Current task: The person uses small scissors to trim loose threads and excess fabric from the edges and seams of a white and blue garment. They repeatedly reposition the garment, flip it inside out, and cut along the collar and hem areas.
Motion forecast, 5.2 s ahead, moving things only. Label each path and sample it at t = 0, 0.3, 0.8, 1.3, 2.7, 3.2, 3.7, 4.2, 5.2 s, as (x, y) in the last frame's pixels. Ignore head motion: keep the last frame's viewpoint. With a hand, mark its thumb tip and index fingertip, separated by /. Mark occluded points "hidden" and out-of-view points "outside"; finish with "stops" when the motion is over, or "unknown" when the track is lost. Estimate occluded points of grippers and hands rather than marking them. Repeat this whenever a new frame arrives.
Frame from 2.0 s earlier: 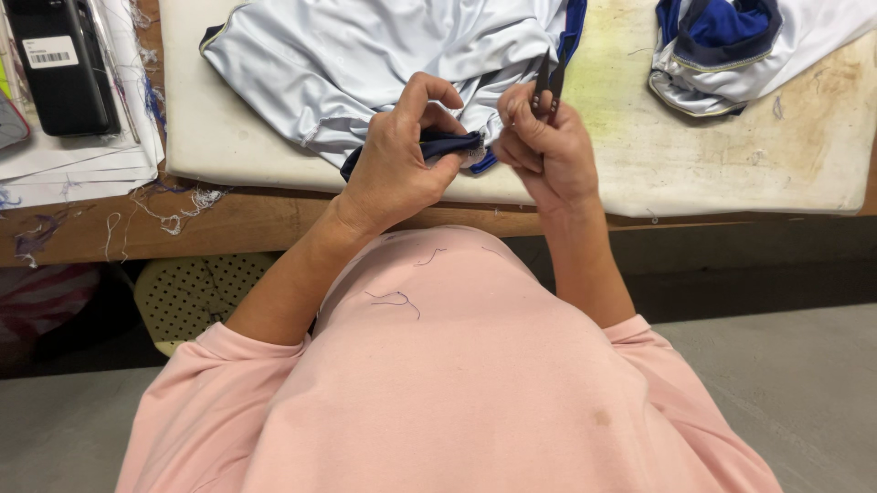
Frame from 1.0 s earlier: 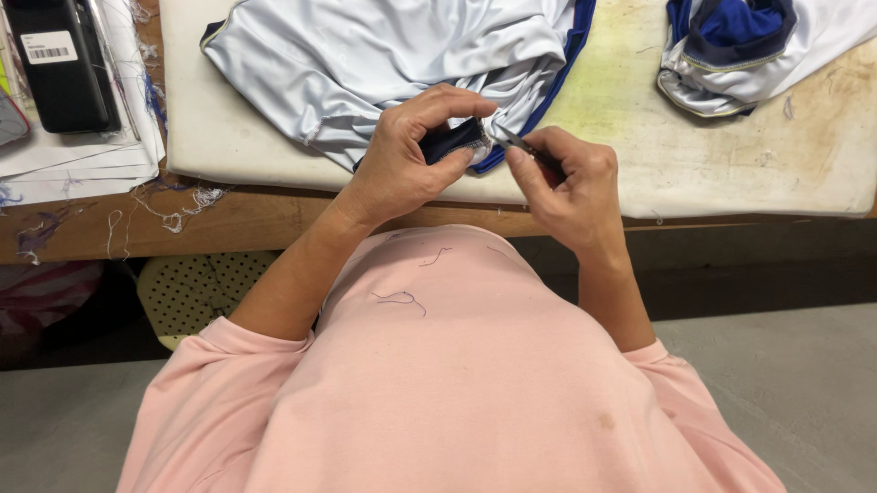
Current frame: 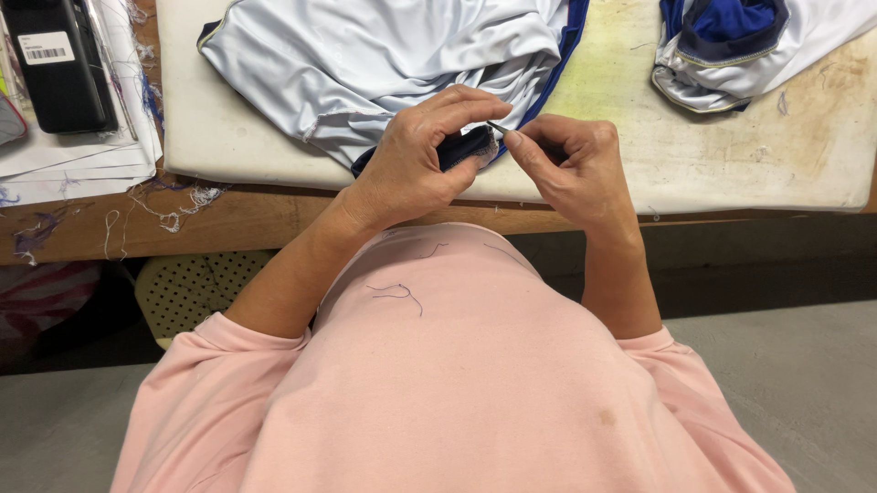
white shirt with navy trim: (404, 68) (405, 66) (402, 69) (402, 69) (403, 77) (416, 86) (398, 65) (545, 125) (471, 125)
small dark thread snips: (521, 140) (532, 129) (519, 125) (523, 118) (487, 79) (474, 184) (610, 161) outside (547, 142)
left hand: (482, 154)/(511, 106) (490, 162)/(492, 81) (465, 123)/(470, 94) (489, 153)/(463, 70) (362, 212)/(389, 206) (307, 138)/(336, 117) (434, 155)/(428, 142) (412, 161)/(403, 150) (411, 135)/(419, 114)
right hand: (510, 136)/(514, 151) (499, 139)/(511, 114) (503, 122)/(516, 128) (495, 126)/(491, 125) (466, 96)/(469, 103) (438, 196)/(445, 168) (447, 190)/(449, 145) (764, 157)/(790, 125) (532, 137)/(531, 125)

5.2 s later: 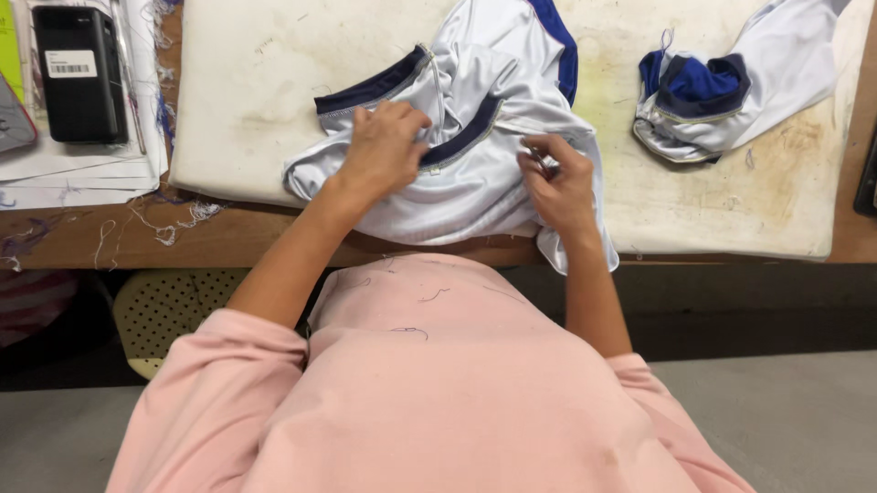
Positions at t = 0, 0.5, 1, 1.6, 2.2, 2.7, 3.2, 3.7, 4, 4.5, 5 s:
white shirt with navy trim: (473, 144) (469, 142) (472, 138) (473, 135) (471, 135) (466, 132) stops
small dark thread snips: (543, 162) (542, 131) (534, 150) (497, 154) (495, 156) (531, 124) (526, 154) (513, 174) (549, 129) (514, 156) (510, 153)
left hand: (416, 150)/(425, 131) (421, 147)/(434, 149) (450, 129)/(457, 117) (454, 129)/(461, 123) (460, 134)/(464, 124) (457, 159)/(473, 99) (465, 147)/(473, 104) (448, 159)/(483, 112) (450, 161)/(477, 105) (469, 150)/(484, 103) (465, 154)/(486, 108)
right hand: (528, 157)/(528, 146) (521, 123)/(523, 120) (507, 135)/(514, 129) (481, 149)/(492, 149) (481, 147)/(491, 153) (498, 129)/(498, 121) (502, 140)/(512, 145) (475, 163)/(489, 139) (498, 139)/(510, 139) (495, 152)/(516, 143) (494, 152)/(515, 140)

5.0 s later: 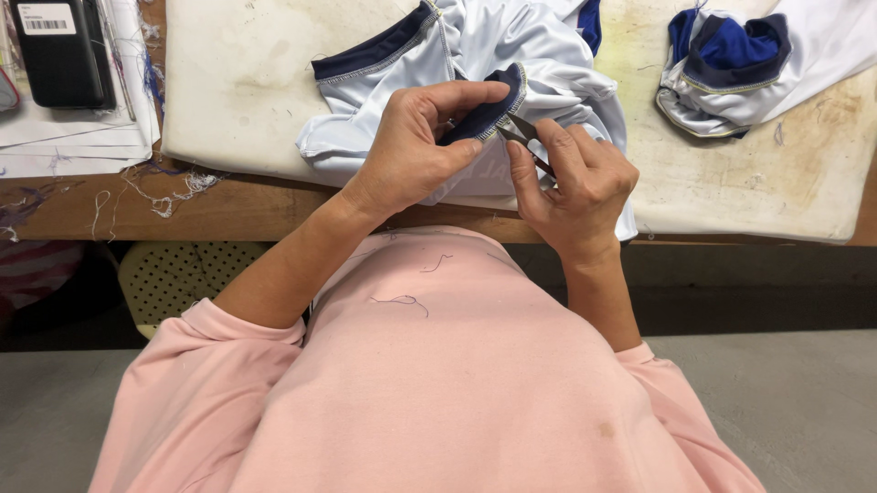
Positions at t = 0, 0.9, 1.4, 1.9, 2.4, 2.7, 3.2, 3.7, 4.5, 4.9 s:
white shirt with navy trim: (480, 110) (487, 110) (486, 111) (484, 111) (479, 115) (483, 109) (489, 76) (487, 74) (488, 74) (491, 46)
small dark thread snips: (529, 142) (525, 145) (513, 139) (573, 111) (526, 100) (632, 46) (615, 146) (543, 137) (529, 123) (544, 38)
left hand: (480, 141)/(505, 90) (479, 117)/(492, 91) (481, 122)/(495, 92) (438, 136)/(464, 111) (427, 177)/(458, 136) (356, 97)/(395, 32) (304, 121)/(326, 124) (360, 123)/(373, 100) (285, 51)/(281, 28) unknown
right hand: (511, 140)/(536, 128) (506, 139)/(526, 138) (504, 134)/(519, 136) (543, 116)/(542, 122) (529, 105)/(537, 78) (614, 32)/(613, 28) (604, 140)/(604, 137) (529, 121)/(528, 127) (495, 113)/(500, 109) (509, 26)/(500, 8)

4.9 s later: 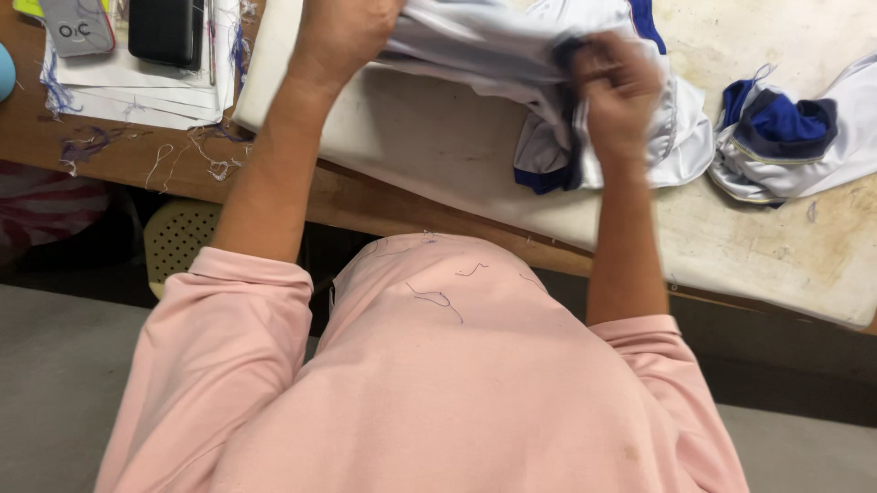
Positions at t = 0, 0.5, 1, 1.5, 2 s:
white shirt with navy trim: (562, 75) (538, 144) (528, 135) (556, 142) (562, 139)
small dark thread snips: (612, 75) (646, 207) (586, 169) (533, 138) (547, 113)
right hand: (581, 60)/(577, 43) (626, 204)/(620, 188) (571, 173)/(579, 143) (493, 147)/(505, 115) (527, 124)/(520, 115)

